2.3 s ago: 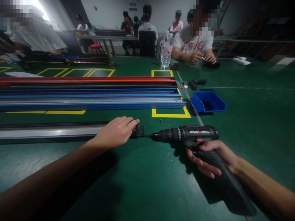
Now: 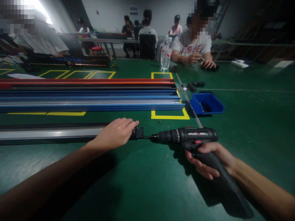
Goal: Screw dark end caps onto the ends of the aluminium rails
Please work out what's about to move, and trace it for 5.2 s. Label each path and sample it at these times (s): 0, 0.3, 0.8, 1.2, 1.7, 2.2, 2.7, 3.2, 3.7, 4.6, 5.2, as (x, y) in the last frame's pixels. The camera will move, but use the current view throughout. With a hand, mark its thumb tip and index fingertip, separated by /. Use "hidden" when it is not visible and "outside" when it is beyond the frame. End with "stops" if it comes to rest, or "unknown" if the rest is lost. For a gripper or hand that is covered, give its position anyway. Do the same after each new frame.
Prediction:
left hand: (132, 129)/(138, 123) (131, 129)/(138, 123) (132, 128)/(138, 122) (132, 129)/(138, 123) (132, 129)/(138, 123) (132, 129)/(137, 124) (132, 129)/(137, 123) (132, 129)/(137, 124) (132, 129)/(137, 124) (136, 132)/(137, 124) (134, 135)/(137, 124)

